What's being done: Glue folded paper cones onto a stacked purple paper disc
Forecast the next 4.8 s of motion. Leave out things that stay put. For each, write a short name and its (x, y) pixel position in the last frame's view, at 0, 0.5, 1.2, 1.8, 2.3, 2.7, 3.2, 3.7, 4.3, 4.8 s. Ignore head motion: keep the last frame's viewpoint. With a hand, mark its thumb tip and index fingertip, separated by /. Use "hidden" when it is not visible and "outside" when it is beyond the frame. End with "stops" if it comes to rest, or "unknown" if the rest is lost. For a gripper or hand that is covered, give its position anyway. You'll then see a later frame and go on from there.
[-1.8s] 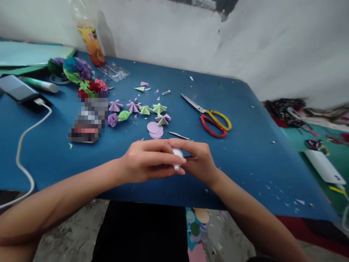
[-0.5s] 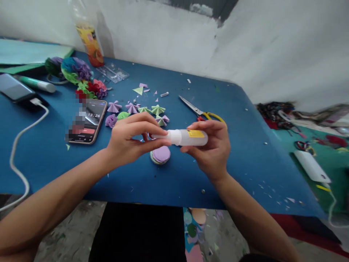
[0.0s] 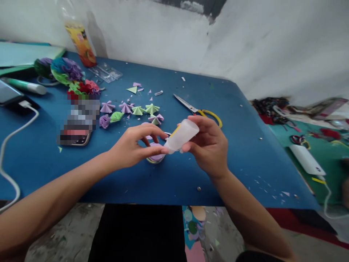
white glue bottle with yellow label: (181, 136) (171, 136) (171, 135) (170, 134) (170, 134) (170, 133) (170, 133) (170, 137) stops
left hand: (168, 150)/(167, 140) (167, 143)/(171, 132) (165, 139)/(171, 130) (164, 139)/(171, 128) (164, 138)/(170, 128) (164, 138)/(170, 129) (164, 138)/(170, 127) (168, 148)/(163, 138) (149, 113)/(149, 125) (151, 116)/(149, 127)
right hand: (180, 146)/(184, 118) (180, 138)/(177, 116) (177, 138)/(178, 115) (174, 140)/(180, 116) (174, 140)/(179, 116) (174, 140)/(178, 116) (173, 139)/(178, 117) (161, 153)/(169, 122) (162, 148)/(165, 133) (163, 145)/(165, 133)

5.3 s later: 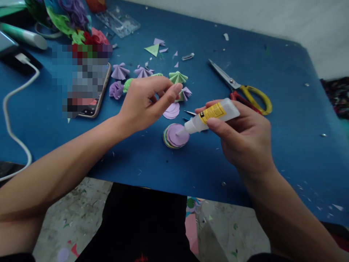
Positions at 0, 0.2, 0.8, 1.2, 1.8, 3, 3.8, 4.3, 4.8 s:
white glue bottle with yellow label: (211, 116) (212, 118) (211, 117) (210, 113) (213, 112) (217, 117) (226, 133) (222, 139) (215, 139)
left hand: (189, 83)/(175, 103) (186, 85)/(175, 104) (187, 85)/(175, 103) (186, 86)/(176, 103) (187, 84)/(179, 103) (188, 87)/(178, 104) (185, 86)/(176, 103) (182, 84)/(173, 103) (164, 80)/(161, 90)
right hand: (204, 119)/(207, 106) (202, 123)/(206, 108) (204, 121)/(206, 109) (207, 114)/(206, 107) (211, 109)/(208, 103) (208, 125)/(214, 108) (209, 148)/(219, 136) (211, 147)/(219, 145) (207, 148)/(214, 145)

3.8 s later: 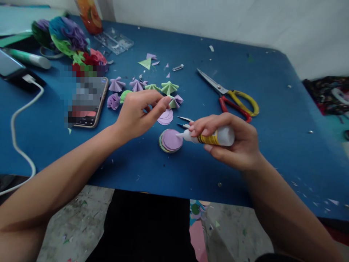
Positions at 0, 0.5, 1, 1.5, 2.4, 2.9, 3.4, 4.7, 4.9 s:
white glue bottle with yellow label: (210, 136) (207, 141) (201, 141) (213, 140) (215, 142) (243, 122) (260, 121) (263, 125) (263, 125)
purple paper circle: (164, 116) (164, 116) (164, 116) (164, 116) (163, 113) (177, 140) (183, 144) (182, 140) (182, 140)
left hand: (172, 97)/(167, 111) (170, 95)/(164, 111) (156, 91)/(154, 100) (160, 100)/(160, 97) (153, 115)/(156, 115) (177, 132)/(177, 132) (178, 143)/(183, 141) (172, 164)/(178, 142) (172, 157)/(178, 141)
right hand: (197, 150)/(204, 139) (199, 149)/(204, 147) (196, 150)/(200, 147) (210, 151)/(212, 148) (209, 152)/(214, 148) (234, 133)/(245, 125) (244, 129)/(259, 121) (251, 135)/(262, 125) (250, 135)/(260, 126)

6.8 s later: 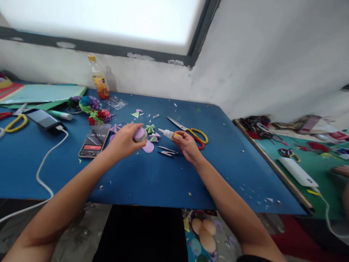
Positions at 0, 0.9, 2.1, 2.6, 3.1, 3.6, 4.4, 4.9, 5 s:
white glue bottle with yellow label: (173, 135) (175, 134) (174, 135) (173, 134) (165, 124) (138, 127) stops
stack of paper discs: (140, 135) (130, 143) (128, 138) stops
purple paper circle: (140, 133) (130, 141) (128, 135) stops
purple paper circle: (147, 146) (147, 146) (147, 146) (146, 145) (120, 120) (120, 123) stops
left hand: (146, 140)/(144, 126) (136, 150)/(135, 137) (145, 151)/(148, 145) (141, 146)/(145, 145) (120, 120)/(122, 118) (120, 122)/(121, 122) stops
right hand: (173, 135)/(175, 133) (175, 137)/(178, 131) (171, 139)/(175, 131) (172, 138)/(175, 130) (165, 122)/(167, 120) (134, 130)/(137, 125) (136, 132)/(137, 126) stops

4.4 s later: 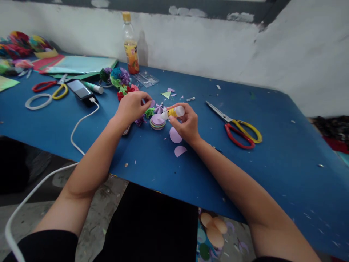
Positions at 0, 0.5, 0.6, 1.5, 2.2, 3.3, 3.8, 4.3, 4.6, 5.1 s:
white glue bottle with yellow label: (174, 112) (171, 114) (173, 112) (173, 112) (196, 100) (193, 103) (191, 102) (189, 104) (190, 105) (181, 105)
purple paper circle: (151, 103) (151, 104) (151, 104) (154, 104) (161, 118) (162, 116) (163, 117) (158, 119) stops
left hand: (150, 102)/(151, 102) (150, 103)/(151, 103) (150, 103)/(151, 103) (151, 104)/(154, 102) (157, 116)/(160, 116) (152, 123)/(157, 125) (158, 119)/(162, 120) (181, 159)/(186, 146) (179, 156)/(186, 151) (180, 148)/(180, 143)
right hand: (169, 116)/(171, 108) (169, 119)/(169, 110) (169, 118)/(170, 109) (169, 118)/(170, 109) (194, 99)/(199, 96) (190, 102)/(194, 99) (188, 101)/(193, 98) (189, 103)/(191, 101) (188, 103)/(191, 101) (180, 104)/(184, 100)

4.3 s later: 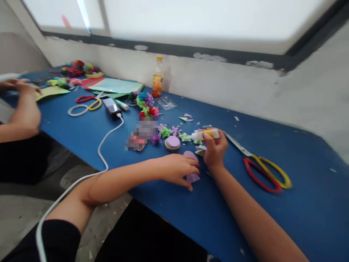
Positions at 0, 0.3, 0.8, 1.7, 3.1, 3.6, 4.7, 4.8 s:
white glue bottle with yellow label: (206, 134) (206, 135) (198, 134) (191, 138) (192, 138) stops
purple paper circle: (190, 156) (190, 156) (192, 158) (192, 157) (170, 134) (172, 140) stops
left hand: (192, 188)/(199, 175) (190, 185)/(198, 181) (192, 176)/(193, 170) (193, 171)/(190, 172) (169, 131)/(170, 131) (170, 135)/(171, 135) (171, 134)/(171, 134) (179, 126)/(176, 129)
right hand: (206, 133)/(208, 131) (205, 133)/(208, 131) (197, 134)/(201, 130) (186, 141)/(189, 134) (187, 140)/(191, 134) (191, 136)/(196, 132) stops

